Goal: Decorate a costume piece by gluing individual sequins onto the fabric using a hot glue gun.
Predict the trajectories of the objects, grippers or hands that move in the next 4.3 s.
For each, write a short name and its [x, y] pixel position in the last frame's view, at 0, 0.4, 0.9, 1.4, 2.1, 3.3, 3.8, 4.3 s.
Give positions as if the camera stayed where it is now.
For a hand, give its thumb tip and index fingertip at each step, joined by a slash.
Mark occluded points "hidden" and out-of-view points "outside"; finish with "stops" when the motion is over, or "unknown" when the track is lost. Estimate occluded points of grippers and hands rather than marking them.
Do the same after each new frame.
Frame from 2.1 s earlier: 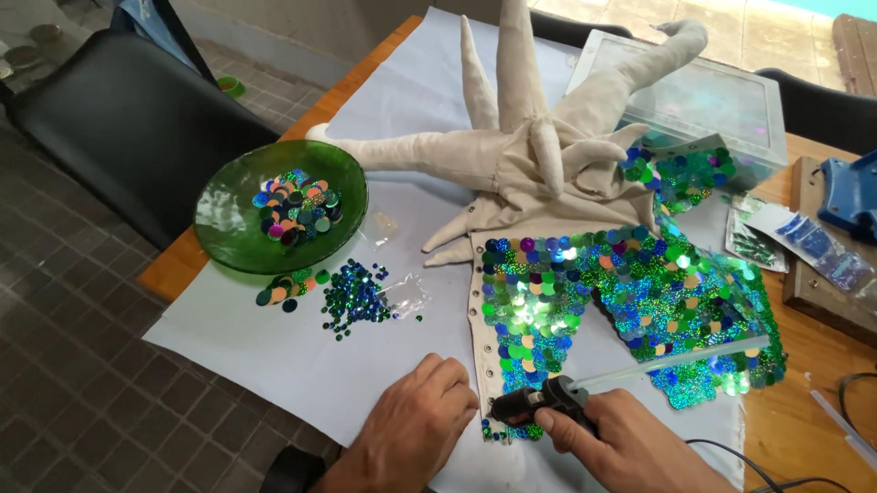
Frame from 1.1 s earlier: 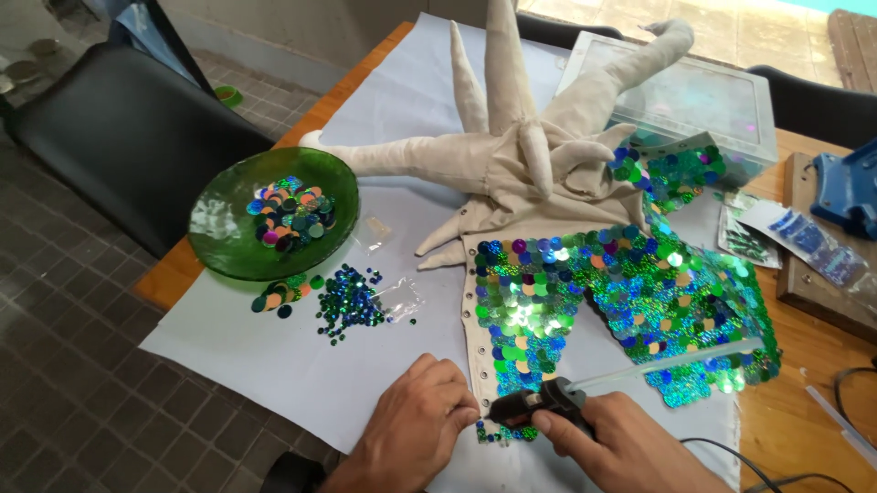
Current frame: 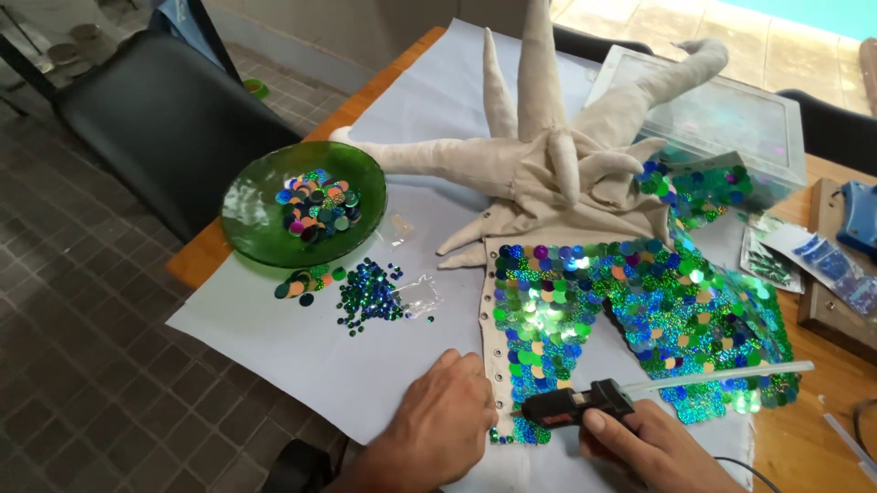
left hand: [495, 408]/[487, 421] [497, 416]/[487, 423] [484, 414]/[496, 405] [481, 429]/[498, 417] [501, 457]/[495, 422] [496, 431]/[457, 408] [191, 321]/[186, 322] [439, 383]/[393, 392]
right hand: [597, 429]/[574, 423] [597, 411]/[605, 466] [596, 412]/[607, 466] [597, 411]/[585, 455] [592, 411]/[597, 470] [590, 410]/[586, 453] [591, 414]/[589, 458] [593, 391]/[593, 406]

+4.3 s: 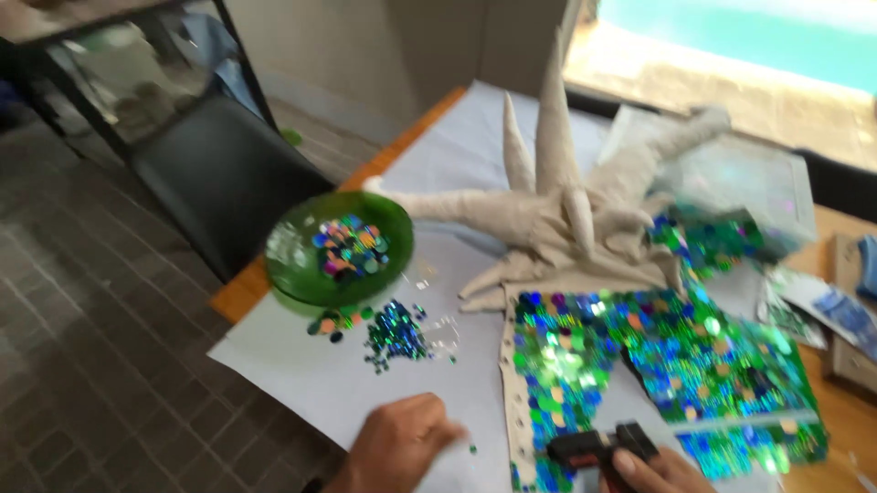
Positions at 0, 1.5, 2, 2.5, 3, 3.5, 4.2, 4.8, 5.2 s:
black hot glue gun: [603, 446] [585, 463] [577, 462] [578, 461] [591, 459] [594, 461] [601, 454] stops
small green sequin: [473, 448] hidden [524, 460] [524, 461] [530, 462] [530, 463] hidden hidden hidden
left hand: [466, 431]/[420, 438] [505, 449]/[499, 447] [522, 451]/[517, 454] [524, 453]/[519, 456] [531, 459]/[521, 460] [530, 463]/[522, 462] [499, 455]/[522, 458] [469, 458]/[518, 460] [491, 457]/[522, 462]
right hand: [618, 451]/[618, 468] [577, 479]/outside [567, 477]/outside [566, 474]/outside [582, 470]/outside [586, 470]/outside [597, 464]/outside [604, 463]/outside [598, 464]/outside

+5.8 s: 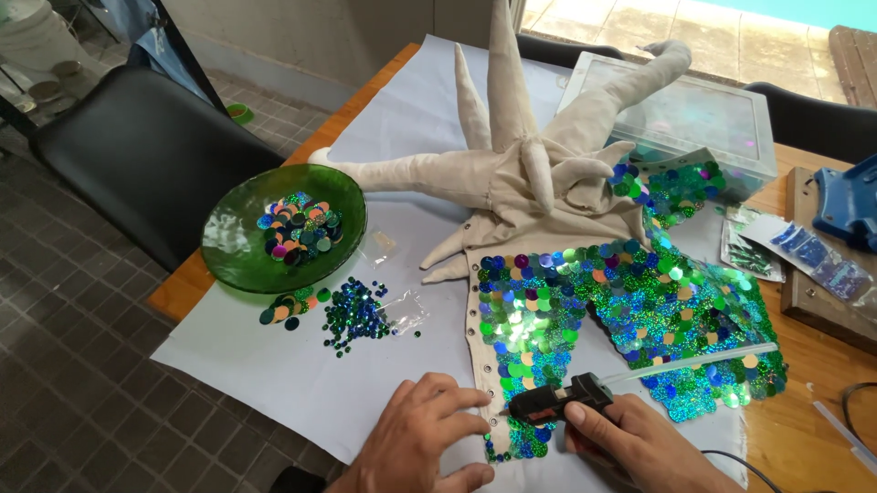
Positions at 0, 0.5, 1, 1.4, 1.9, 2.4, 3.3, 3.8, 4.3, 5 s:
left hand: [492, 473]/[487, 432] [488, 474]/[488, 431] [476, 460]/[486, 438] [476, 452]/[486, 406] [473, 464]/[491, 436] [466, 426]/[455, 401] [455, 428]/[460, 403] [473, 418]/[470, 415] outside/[410, 481] [326, 345]/[328, 319]
right hand: [561, 410]/[599, 456] [562, 410]/[603, 463] [565, 412]/[582, 467] [568, 411]/[579, 464] [565, 413]/[596, 464] [566, 412]/[573, 462] [569, 409]/[578, 465] [569, 412]/[573, 464] [570, 408]/[575, 463] [576, 402]/[566, 448]

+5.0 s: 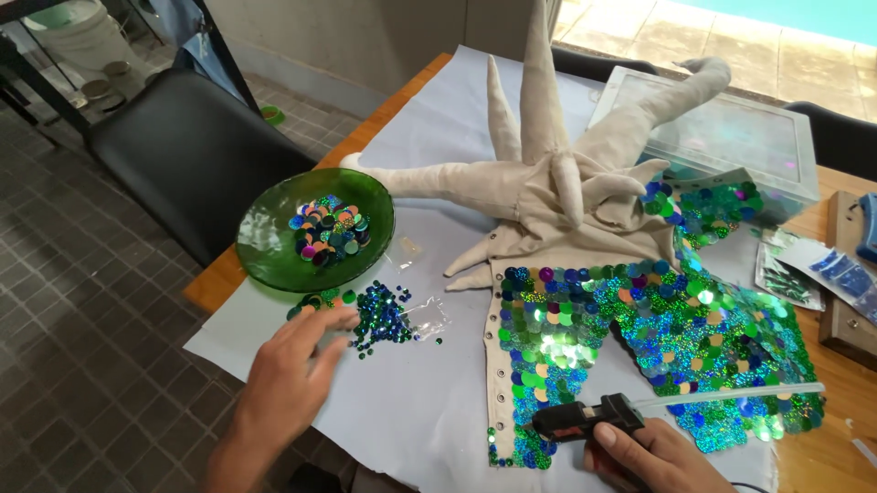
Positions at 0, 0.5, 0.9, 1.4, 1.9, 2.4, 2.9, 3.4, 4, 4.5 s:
small clear plastic bag: [426, 318] [426, 318] [426, 318] [426, 318] [426, 318] [428, 322] [418, 290] [410, 262] [410, 249] [413, 251]
left hand: [350, 347]/[353, 322] [367, 309]/[369, 332] [391, 368]/[397, 359] [402, 383]/[393, 302] [416, 376]/[414, 387] [428, 337]/[420, 311] [429, 256]/[435, 233] [372, 296]/[386, 303] [390, 291]/[389, 303] [455, 362]/[455, 369]
right hand: [596, 422]/[584, 468] [596, 423]/[584, 472] [597, 423]/[583, 472] [607, 421]/[616, 463] [601, 422]/[616, 470] [601, 422]/[613, 478] [599, 420]/[593, 476] [597, 421]/[599, 480] [597, 425]/[605, 479] [594, 431]/[587, 472]

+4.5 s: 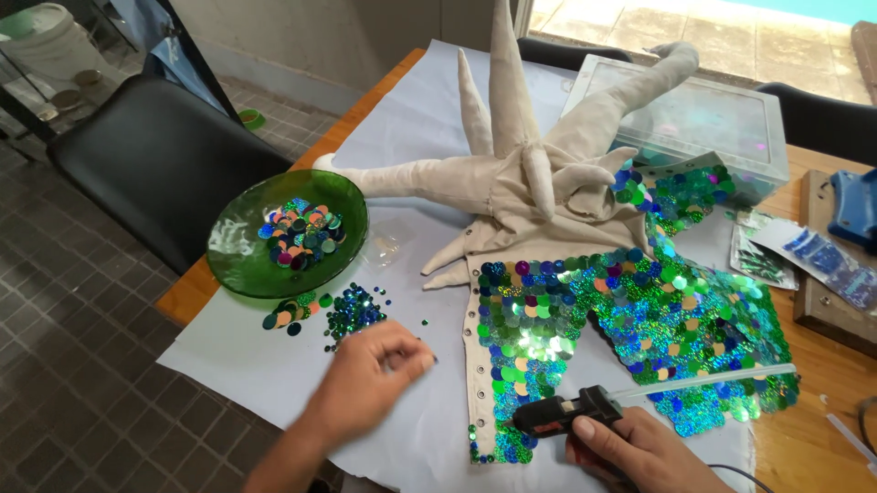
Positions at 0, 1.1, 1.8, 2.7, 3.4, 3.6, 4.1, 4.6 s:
black hot glue gun: [570, 412] [540, 435] [538, 431] [556, 428] [564, 417] stops
small blue sequin: [434, 359] hidden hidden hidden [460, 446] [460, 446] hidden hidden
left hand: [431, 361]/[431, 368] [473, 442]/[464, 449] [483, 445]/[471, 447] [485, 443]/[471, 447] [479, 461]/[480, 455] [455, 437]/[480, 452] [453, 464]/[478, 441] [459, 458]/[458, 445]
right hand: [572, 421]/[568, 463] [528, 447]/[598, 474] [527, 446]/[595, 478] [547, 440]/[584, 486] [569, 427]/[582, 485] [565, 430]/[593, 485] [564, 438]/[579, 475] [567, 427]/[582, 484]

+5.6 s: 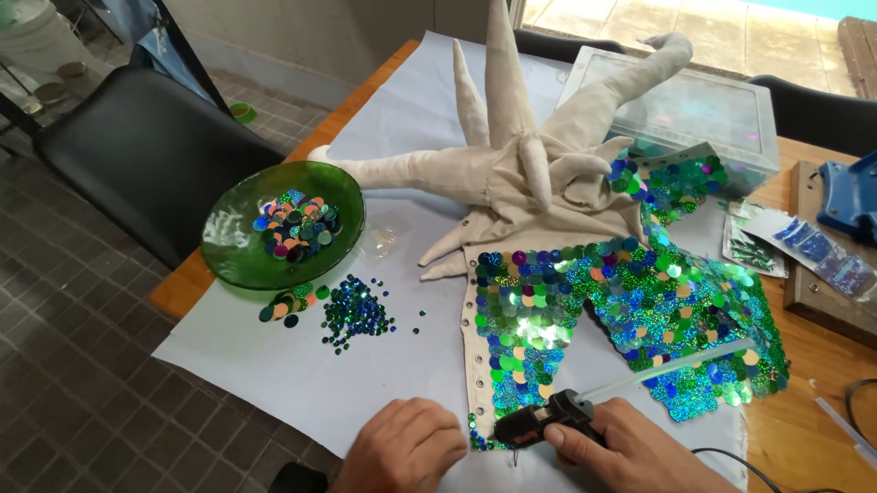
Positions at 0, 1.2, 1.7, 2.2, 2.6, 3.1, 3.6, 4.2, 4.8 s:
black hot glue gun: [548, 419] [563, 409] [564, 409] [564, 409] [566, 407] [565, 407] [557, 419] [546, 418] [545, 417]
left hand: [469, 435]/[458, 444] [485, 429]/[481, 432] [477, 444]/[481, 425] outside/[484, 436] [423, 405]/[432, 379] [393, 349]/[413, 333] [422, 337]/[418, 342] [487, 428]/[485, 428] [485, 427]/[481, 429]
right hand: [540, 432]/[590, 460] [560, 418]/[582, 469] [561, 417]/[580, 470] [563, 414]/[578, 466] [568, 415]/[581, 469] [566, 412]/[577, 466] [556, 433]/[556, 470] [536, 433]/[597, 465] [535, 431]/[595, 466]

